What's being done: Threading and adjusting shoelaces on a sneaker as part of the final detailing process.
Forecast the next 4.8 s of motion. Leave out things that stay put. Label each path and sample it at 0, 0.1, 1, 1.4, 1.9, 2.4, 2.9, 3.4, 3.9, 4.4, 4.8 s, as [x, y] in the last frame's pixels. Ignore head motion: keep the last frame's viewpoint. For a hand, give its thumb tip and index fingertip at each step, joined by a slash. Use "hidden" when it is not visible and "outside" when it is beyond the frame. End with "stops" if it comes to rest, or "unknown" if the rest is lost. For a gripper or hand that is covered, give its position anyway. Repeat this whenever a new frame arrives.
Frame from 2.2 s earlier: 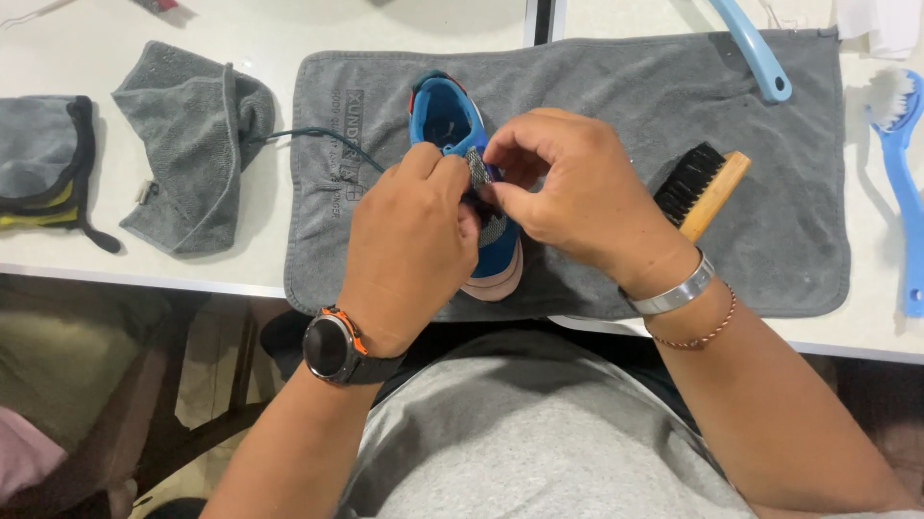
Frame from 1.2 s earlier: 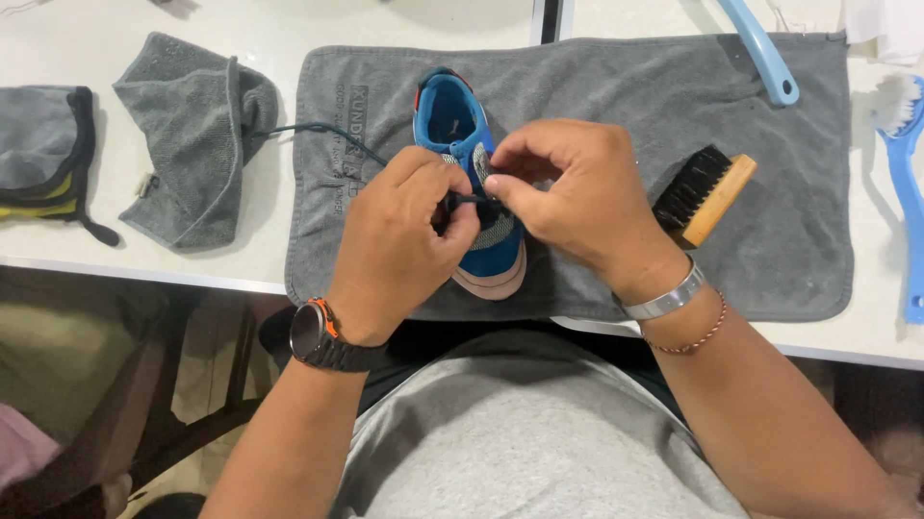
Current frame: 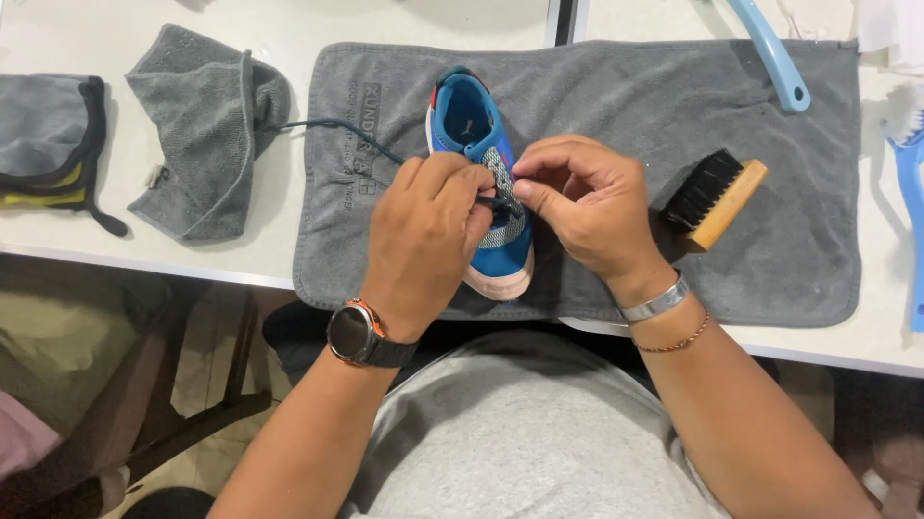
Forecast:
dark teal shoelace: [494, 203] [496, 203] [504, 201] [500, 193] [515, 173] [524, 168] [487, 188] [492, 193] [487, 195] [489, 195] [489, 181]
wooden brush with black bristles: [715, 199] [715, 199] [715, 199] [715, 199] [747, 230] [739, 218] stops
left hand: [478, 185]/[483, 182] [484, 185]/[486, 181] [495, 189]/[496, 188] [475, 215]/[486, 168] [432, 211]/[464, 182] [454, 182]/[463, 183] [442, 160]/[451, 174] [456, 193]/[471, 187] [454, 171]/[458, 186] [482, 211]/[485, 189] [470, 183]/[463, 186]
right hand: [511, 179]/[519, 166] [513, 177]/[518, 164] [506, 177]/[513, 169] [540, 158]/[536, 172] [804, 57]/[794, 63] [857, 69]/[865, 67] [517, 181]/[514, 173] [525, 180]/[522, 185] [510, 185]/[515, 189] [499, 215]/[518, 181] [519, 186]/[517, 175]

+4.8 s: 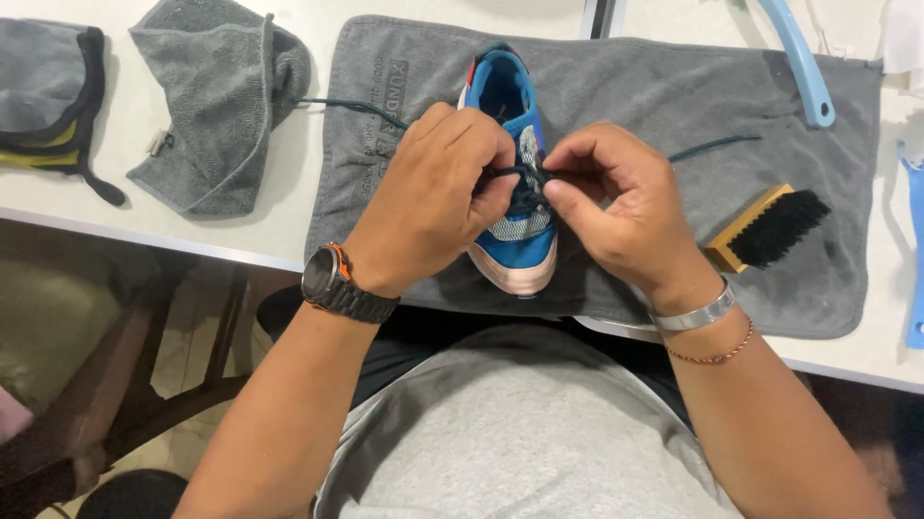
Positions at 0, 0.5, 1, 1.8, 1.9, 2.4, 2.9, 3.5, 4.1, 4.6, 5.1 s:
dark teal shoelace: [523, 176] [518, 187] [509, 197] [515, 187] [515, 187] [523, 186] [522, 185] [524, 195] [518, 189] [516, 196] [516, 201]
left hand: [503, 177]/[497, 179] [497, 185]/[498, 184] [504, 187]/[495, 192] [499, 162]/[499, 182] [500, 165]/[499, 182] [494, 172]/[495, 184] [500, 170]/[501, 181] [505, 175]/[505, 180] [509, 183]/[503, 185] [498, 188]/[497, 196] [499, 195]/[494, 202]
right hand: [552, 183]/[551, 172] [523, 215]/[549, 182] [532, 185]/[516, 189] [533, 179]/[523, 189] [539, 185]/[524, 168] unknown

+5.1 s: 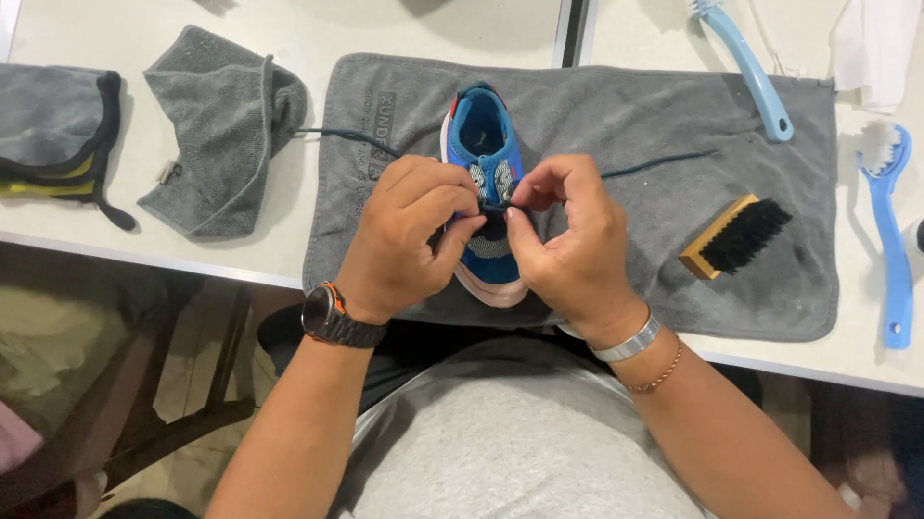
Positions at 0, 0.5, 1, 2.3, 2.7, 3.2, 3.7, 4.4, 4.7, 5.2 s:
blue sneaker with pale pink sole: [485, 193] [488, 194] [489, 192] [495, 189] [490, 190] [489, 191] [485, 191] [462, 211] stops
dark teal shoelace: [494, 215] [499, 211] [501, 208] [497, 202] [498, 199] [499, 215] [472, 221] [448, 234] [485, 229] [480, 228]
left hand: [478, 210]/[473, 217] [479, 211]/[484, 206] [488, 207]/[498, 199] [466, 192]/[466, 200] [468, 183]/[463, 202] [492, 200]/[466, 216] [435, 240]/[427, 254] [363, 258]/[389, 290] [464, 313]/[438, 337] [470, 242]/[464, 244]
right hand: [514, 205]/[529, 189] [535, 183]/[529, 173] [517, 179]/[513, 192] [530, 205]/[534, 205] [529, 208]/[533, 206] [518, 203]/[524, 211] [515, 207]/[522, 213] [505, 208]/[509, 211] [521, 206]/[520, 210] [504, 210]/[503, 202]

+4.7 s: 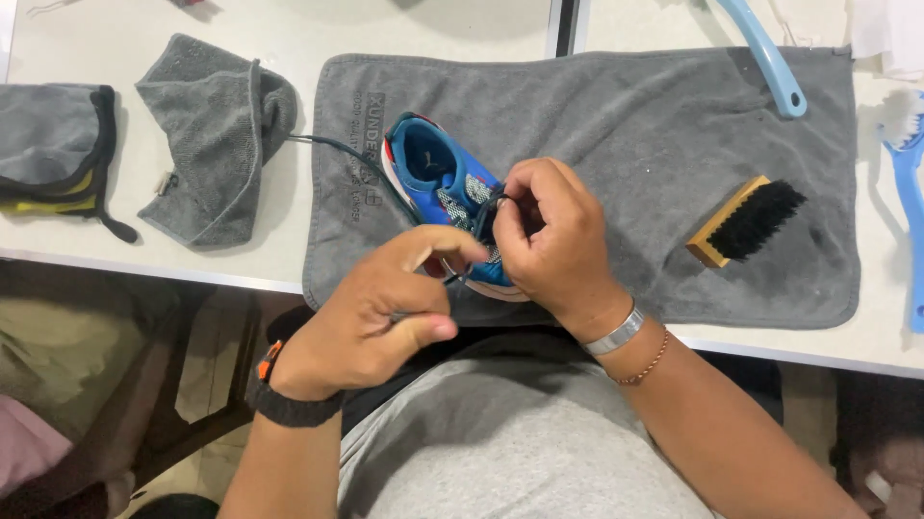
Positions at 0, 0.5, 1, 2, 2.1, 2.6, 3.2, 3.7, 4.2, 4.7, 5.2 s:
dark teal shoelace: [476, 226] [473, 226] [466, 226] [442, 251] [424, 261] [448, 249] [448, 226] [440, 246] [445, 223] [440, 231] [481, 208]
left hand: [455, 314]/[431, 339] [463, 240]/[457, 242] [459, 245]/[444, 245] [360, 273]/[367, 279] [286, 265]/[302, 270] [415, 258]/[384, 238] [466, 233]/[457, 196] [370, 240]/[394, 188] [413, 224]/[424, 206] [419, 222]/[441, 206] [429, 204]/[445, 194]
right hand: [514, 201]/[513, 205] [497, 206]/[494, 197] [497, 195]/[491, 200] [497, 207]/[495, 209] [500, 211]/[492, 206] [480, 233]/[481, 238] [471, 229]/[468, 217] [468, 219]/[474, 237] [479, 221]/[496, 250] [476, 221]/[486, 242] [523, 185]/[514, 185]

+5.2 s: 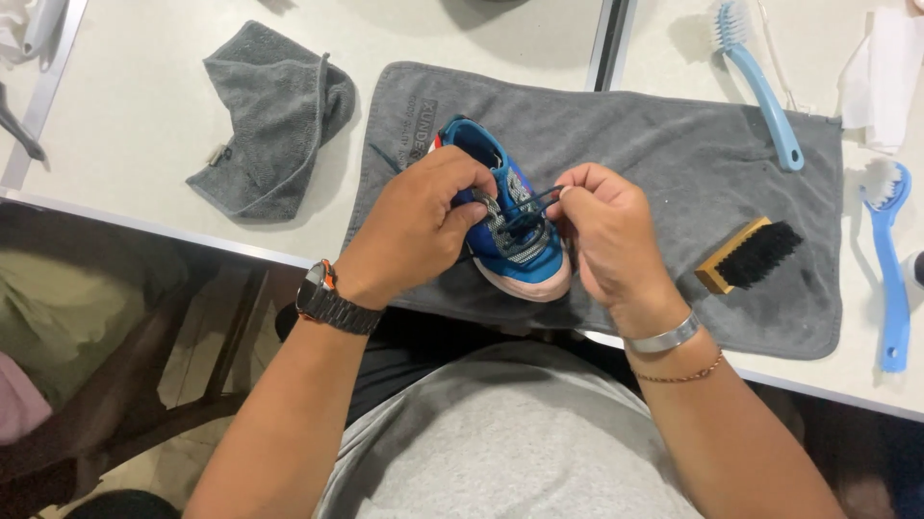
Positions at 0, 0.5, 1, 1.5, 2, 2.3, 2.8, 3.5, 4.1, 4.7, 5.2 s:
dark teal shoelace: [527, 212] [528, 220] [528, 196] [548, 220] [551, 215] [563, 212] [548, 219] [535, 222] [497, 227] [512, 222] [515, 220]
left hand: [479, 202]/[496, 195] [473, 204]/[492, 201] [461, 209]/[473, 214] [509, 236]/[501, 201] [478, 224]/[481, 206] [453, 240]/[479, 213] [305, 202]/[351, 132] [422, 174]/[464, 172] [467, 212]/[490, 205] [488, 218]/[493, 231] [497, 220]/[488, 240]
right hand: [561, 198]/[552, 197] [618, 202]/[610, 153] [635, 154]/[620, 165] [652, 174]/[655, 176] [702, 189]/[704, 148] [730, 198]/[730, 154] [769, 146]/[791, 144] [628, 159]/[628, 125] [534, 237]/[530, 227] [530, 199]/[524, 210] [527, 206]/[523, 214]

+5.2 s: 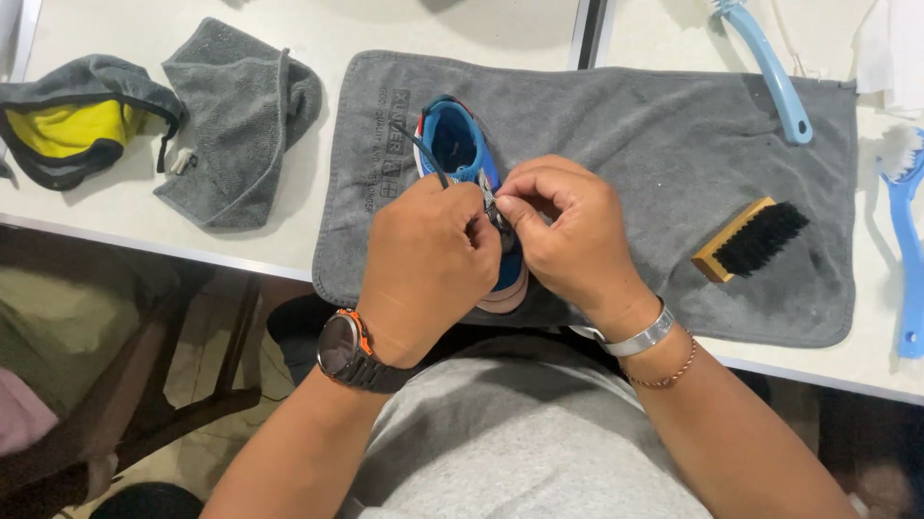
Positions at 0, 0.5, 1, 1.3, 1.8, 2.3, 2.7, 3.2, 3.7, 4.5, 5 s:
dark teal shoelace: [492, 215] [497, 216] [489, 201] [502, 195] [498, 195] [495, 210] [505, 196] [502, 203] [508, 192] [482, 218] [489, 200]
left hand: [474, 216]/[465, 238] [469, 209]/[470, 224] [455, 222]/[469, 210] [446, 225]/[455, 222] [428, 192]/[431, 164] [463, 213]/[476, 190] [457, 214]/[473, 207] [477, 203]/[484, 199] [461, 204]/[484, 189] [428, 241]/[458, 158] [383, 251]/[435, 189]
right hand: [505, 200]/[501, 208] [515, 202]/[499, 198] [554, 158]/[549, 166] [633, 123]/[627, 128] [610, 146]/[604, 151] [532, 182]/[519, 183] [604, 154]/[588, 153] [531, 178]/[524, 184] [565, 160]/[561, 152] [488, 216]/[491, 227] [524, 210]/[519, 202]

